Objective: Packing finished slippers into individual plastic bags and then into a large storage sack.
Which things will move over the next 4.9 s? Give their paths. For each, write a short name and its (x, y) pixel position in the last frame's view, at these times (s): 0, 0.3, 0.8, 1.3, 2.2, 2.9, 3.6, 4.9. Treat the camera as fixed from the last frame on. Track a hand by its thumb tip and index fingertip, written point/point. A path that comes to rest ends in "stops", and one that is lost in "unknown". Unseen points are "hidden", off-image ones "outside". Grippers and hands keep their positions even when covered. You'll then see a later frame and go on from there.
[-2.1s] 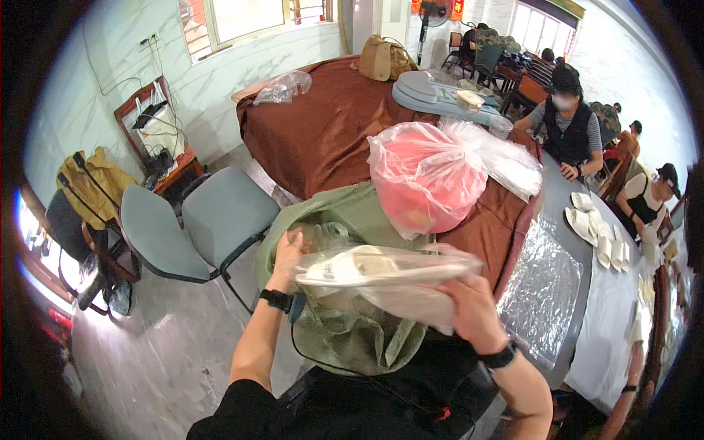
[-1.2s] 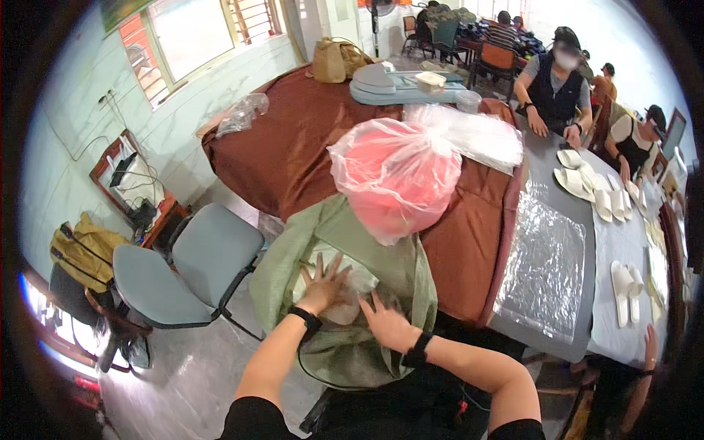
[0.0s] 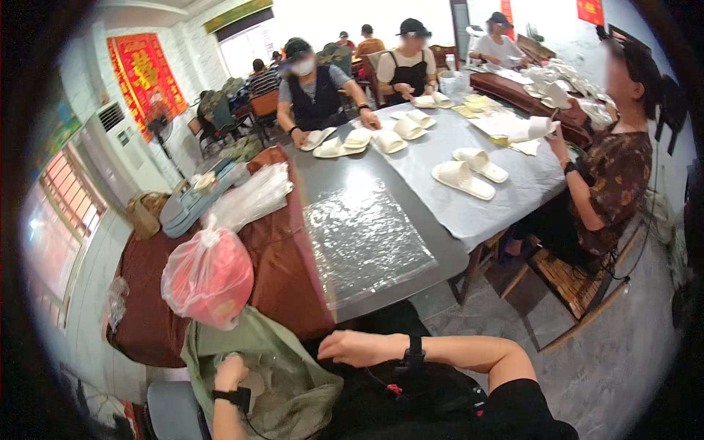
clear plastic bag: (365, 240) (365, 240) (365, 240) (365, 240) (367, 247) (338, 231) (325, 248) (334, 249)
pair of white slippers: (470, 173) (470, 173) (470, 173) (466, 175) (446, 216) (466, 223) (415, 243) (412, 302)
left hand: (247, 368)/(240, 368) (295, 336)/(290, 322) (353, 315)/(358, 290) (356, 318)/(358, 294) (362, 309)/(360, 293) (310, 272)/(317, 274) (365, 307)/(366, 303) (346, 288)/(340, 282)
right hand: (335, 364)/(320, 358) (384, 284)/(375, 270) (418, 265)/(413, 245) (462, 189)/(464, 180) (460, 225)/(449, 213) (478, 236)/(475, 223) (416, 252)/(416, 251) (436, 317)/(420, 307)

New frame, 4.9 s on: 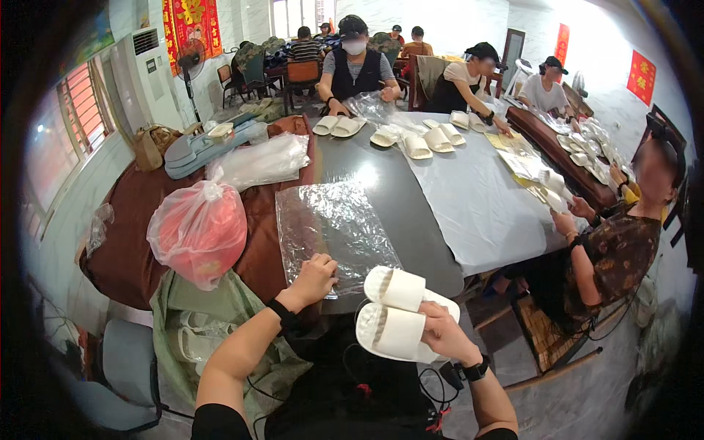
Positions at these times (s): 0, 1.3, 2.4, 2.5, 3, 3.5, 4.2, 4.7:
clear plastic bag: (333, 236) (381, 255) (376, 265) (374, 266) (370, 251) (369, 260) (377, 231) (284, 275)
pair of white slippers: (405, 316) (382, 242) (376, 246) (376, 246) (376, 248) (372, 257) (374, 235) (252, 288)
left hand: (336, 279)/(332, 272) (401, 302)/(405, 288) (334, 311)/(353, 301) (325, 319)/(350, 307) (337, 294)/(337, 297) (337, 282)/(336, 268) (193, 336)/(191, 323) (211, 351)/(199, 342)
right hand: (418, 334)/(407, 320) (368, 251)/(374, 243) (441, 295)/(419, 281) (438, 302)/(423, 289) (419, 267)/(430, 272) (385, 302)/(380, 265) (400, 261)/(392, 241) (289, 254)/(277, 262)

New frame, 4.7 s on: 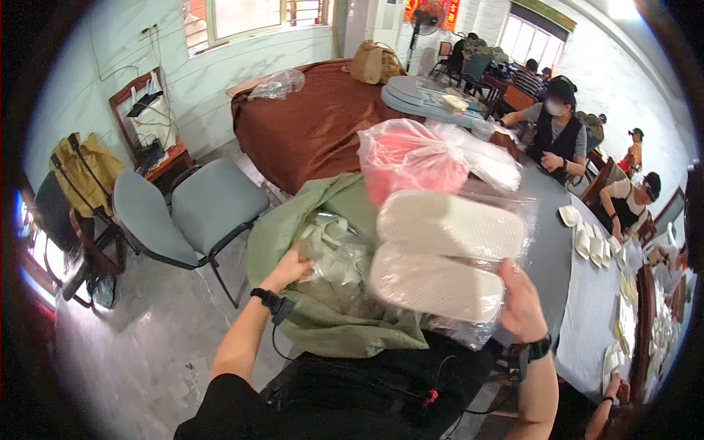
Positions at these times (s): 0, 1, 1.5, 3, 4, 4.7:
large green woven sack: (328, 269) (335, 268) (344, 273) (330, 257) stops
clear plastic bag: (453, 262) (328, 257) (338, 257) hidden hidden hidden
pair of white slippers: (445, 256) (325, 255) (334, 254) hidden hidden hidden
clear plastic bag: hidden hidden hidden hidden (482, 156) (539, 283)
left hand: (315, 263)/(306, 246) (311, 282)/(334, 250) (315, 268)/(333, 236) (447, 270)/(468, 253) (486, 205)/(487, 184) (480, 314)/(504, 305)
right hand: (507, 259)/(485, 254) (339, 291)/(320, 268) (380, 382)/(384, 377) outside (504, 339)/(517, 331) (521, 342)/(533, 335)

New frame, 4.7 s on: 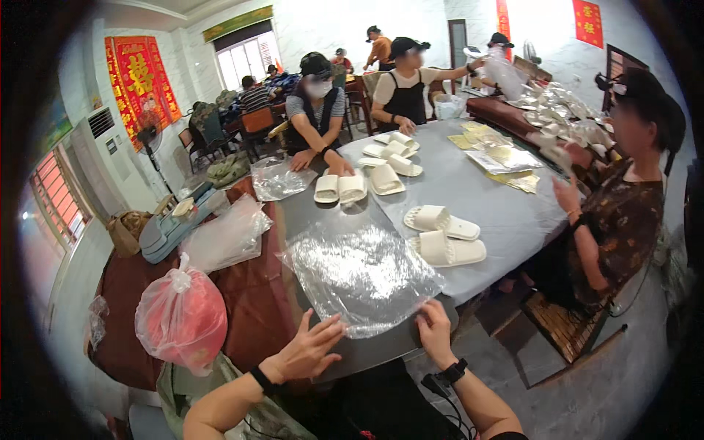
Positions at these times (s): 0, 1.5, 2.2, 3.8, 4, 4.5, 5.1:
clear plastic bag: (361, 273) (374, 283) (351, 276) (349, 293) (346, 296) (353, 300) (325, 274)
clear plastic bag: (363, 277) (374, 291) (356, 284) (350, 306) stops
pair of white slippers: (444, 235) (444, 235) (444, 235) (453, 288) (453, 309) (470, 333) (476, 337)
left hand: (337, 358)/(344, 333) (282, 311)/(266, 280) (317, 316)/(315, 302) (354, 368)/(361, 350) (356, 361)/(359, 349) (356, 365)/(358, 354) (287, 323)/(289, 321)
right hand: (414, 319)/(416, 304) (422, 256)/(425, 251) (318, 327)/(320, 326) (471, 290)/(461, 278) (473, 314)/(464, 301) (484, 338)/(478, 327) (486, 344)/(483, 331)

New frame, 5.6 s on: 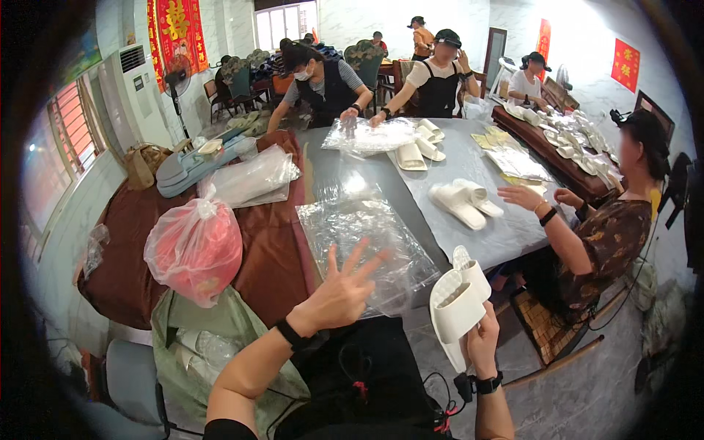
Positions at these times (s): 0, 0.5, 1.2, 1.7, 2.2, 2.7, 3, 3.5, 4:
clear plastic bag: (368, 242) (365, 249) (361, 242) (342, 206) (342, 199) (364, 226) (361, 247) (362, 251) (369, 253)
pair of white slippers: (460, 302) (479, 313) (466, 313) (453, 283) (440, 292) (461, 308) (472, 317) (459, 317) (415, 336)
left hand: (359, 295)/(360, 285) (387, 309)/(388, 288) (345, 268)/(347, 268) (321, 252)/(324, 255) (313, 250)/(317, 241) (373, 301)/(384, 285) (379, 319)/(384, 291) (364, 298)/(368, 291) (368, 286)/(368, 283)
right hand: (468, 316)/(466, 304) (486, 327)/(485, 314) (473, 329)/(472, 317) (465, 304)/(462, 289) (450, 311)/(447, 296) (467, 325)/(466, 312) (475, 333)/(477, 320) (465, 335)/(463, 323) (421, 359)/(421, 353)

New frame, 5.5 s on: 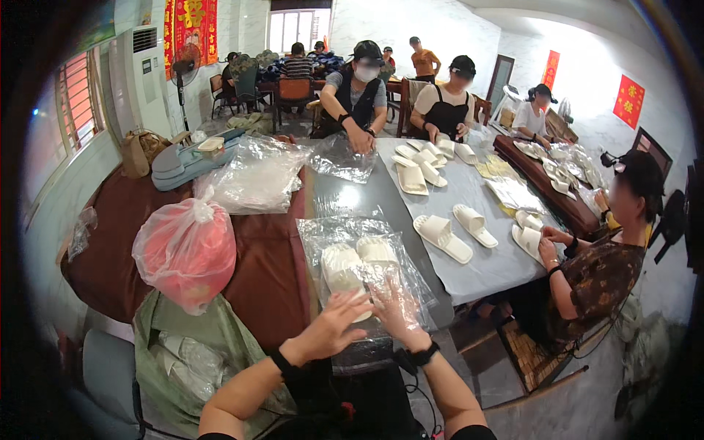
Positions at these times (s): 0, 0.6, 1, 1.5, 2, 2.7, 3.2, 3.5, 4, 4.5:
large green woven sack: (204, 365) (204, 365) (204, 365) (204, 365) (204, 365) (204, 365) (219, 366) (213, 358) stops
clear plastic bag: (365, 284) (376, 294) (370, 296) (365, 285) (372, 285) (386, 251) (235, 330) (206, 380) (195, 373) (209, 369)
pair of white slippers: (363, 273) (371, 278) (371, 278) (370, 280) (375, 284) (386, 253) (233, 336) (192, 376) (187, 372) (201, 366)
left hand: (374, 336)/(385, 308) (335, 351)/(355, 339) (319, 354)/(345, 343) (328, 322)/(332, 318) (336, 313)/(325, 276) (259, 365)/(257, 344) (251, 414)/(243, 401) (251, 432)/(242, 418) (206, 402)/(195, 380) (215, 402)/(221, 364)
right hand: (381, 312)/(380, 288) (465, 331)/(455, 311) (429, 342)/(418, 327) (420, 306)/(424, 311) (414, 310)/(428, 287) (426, 276)/(419, 261) (292, 351)/(277, 325) (246, 381)/(215, 377) (232, 378)/(208, 378) (262, 405)/(230, 392)

